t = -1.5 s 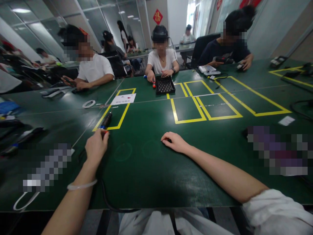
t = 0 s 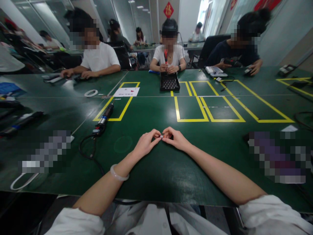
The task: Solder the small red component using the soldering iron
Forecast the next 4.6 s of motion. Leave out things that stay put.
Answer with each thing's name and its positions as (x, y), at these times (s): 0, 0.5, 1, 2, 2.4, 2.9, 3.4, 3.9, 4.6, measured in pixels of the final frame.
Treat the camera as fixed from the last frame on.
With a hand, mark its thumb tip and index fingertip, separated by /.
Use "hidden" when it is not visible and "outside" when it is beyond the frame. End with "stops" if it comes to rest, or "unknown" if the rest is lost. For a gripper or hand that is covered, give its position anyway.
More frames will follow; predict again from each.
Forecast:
black and blue corded tool: (104, 120) (104, 120) (123, 121) (163, 124) (163, 123) (141, 118) (104, 116) stops
left hand: (161, 139)/(162, 136) (127, 123)/(121, 115) unknown

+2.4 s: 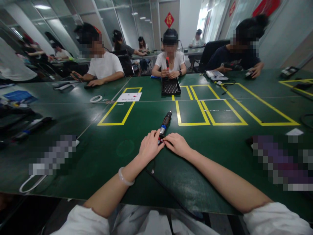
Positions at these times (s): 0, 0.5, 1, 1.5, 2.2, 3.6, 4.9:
black and blue corded tool: (164, 128) (143, 123) (109, 121) (107, 121) (107, 121) (107, 121) (160, 127)
left hand: (163, 142)/(161, 130) (141, 136)/(138, 126) (109, 132)/(104, 126) (110, 127)/(107, 128) (162, 144)/(163, 139) (129, 125)/(124, 118) (160, 143)/(159, 132)

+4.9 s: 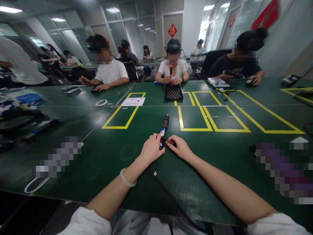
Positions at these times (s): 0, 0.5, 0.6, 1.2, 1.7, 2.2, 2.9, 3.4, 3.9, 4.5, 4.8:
black and blue corded tool: (164, 131) (167, 132) (167, 133) (166, 131) (130, 127) (117, 125) stops
small red component: (166, 142) (166, 144) (165, 144) (163, 144) hidden hidden (159, 135) (167, 144) stops
left hand: (163, 148)/(162, 136) (165, 148)/(165, 136) (165, 149)/(165, 137) (163, 146)/(162, 134) (130, 138)/(127, 129) (117, 134)/(113, 128) (162, 137)/(164, 136) (167, 146)/(169, 139) (166, 144)/(168, 138) (166, 146)/(167, 144) (166, 145)/(167, 143)
right hand: (169, 145)/(168, 143) (168, 146)/(168, 145) (168, 146)/(168, 146) (168, 148)/(165, 145) (168, 148)/(166, 148) (168, 148)/(166, 149) (168, 145)/(171, 150) (168, 148)/(167, 146) (168, 147)/(167, 143) stops

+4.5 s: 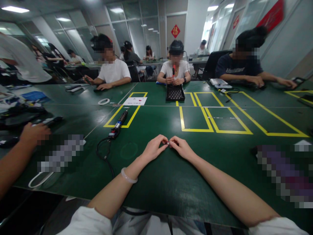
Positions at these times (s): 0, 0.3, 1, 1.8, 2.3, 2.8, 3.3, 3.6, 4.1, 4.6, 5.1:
black and blue corded tool: (118, 125) (118, 125) (120, 123) (153, 128) (169, 132) (171, 131) (166, 131) (146, 128) (120, 125) stops
left hand: (167, 145)/(168, 143) (167, 144)/(168, 143) (120, 134)/(114, 127) (154, 141)/(149, 133) (166, 148)/(164, 139) (168, 148)/(166, 135) (161, 145)/(159, 133) (142, 140)/(138, 131) (118, 135)/(114, 128) (122, 129)/(120, 130) (170, 146)/(171, 142)

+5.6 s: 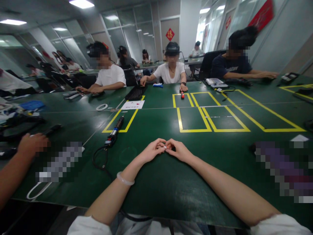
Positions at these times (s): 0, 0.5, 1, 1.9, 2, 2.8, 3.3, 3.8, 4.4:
black and blue corded tool: (115, 131) (115, 131) (115, 131) (117, 130) (120, 130) (164, 135) (165, 136) (165, 133) (133, 132)
left hand: (167, 149)/(168, 144) (167, 150)/(167, 146) (163, 145)/(165, 144) (121, 141)/(116, 136) (124, 141)/(119, 137) (165, 151)/(162, 139) (166, 151)/(163, 139) (164, 148)/(162, 136) (132, 143)/(129, 134)

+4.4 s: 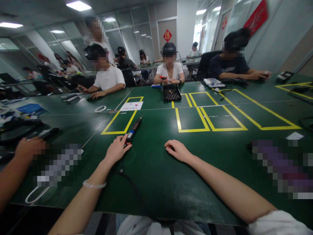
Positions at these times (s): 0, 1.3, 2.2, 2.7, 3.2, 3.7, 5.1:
black and blue corded tool: (132, 133) (119, 132) (119, 132) (119, 132) (120, 131) (129, 131) (164, 136)
left hand: (131, 144)/(128, 135) (164, 147)/(166, 141) (164, 149)/(165, 145) (163, 147)/(163, 146) (120, 141)/(114, 134) (133, 142)/(127, 135) (166, 150)/(163, 138)

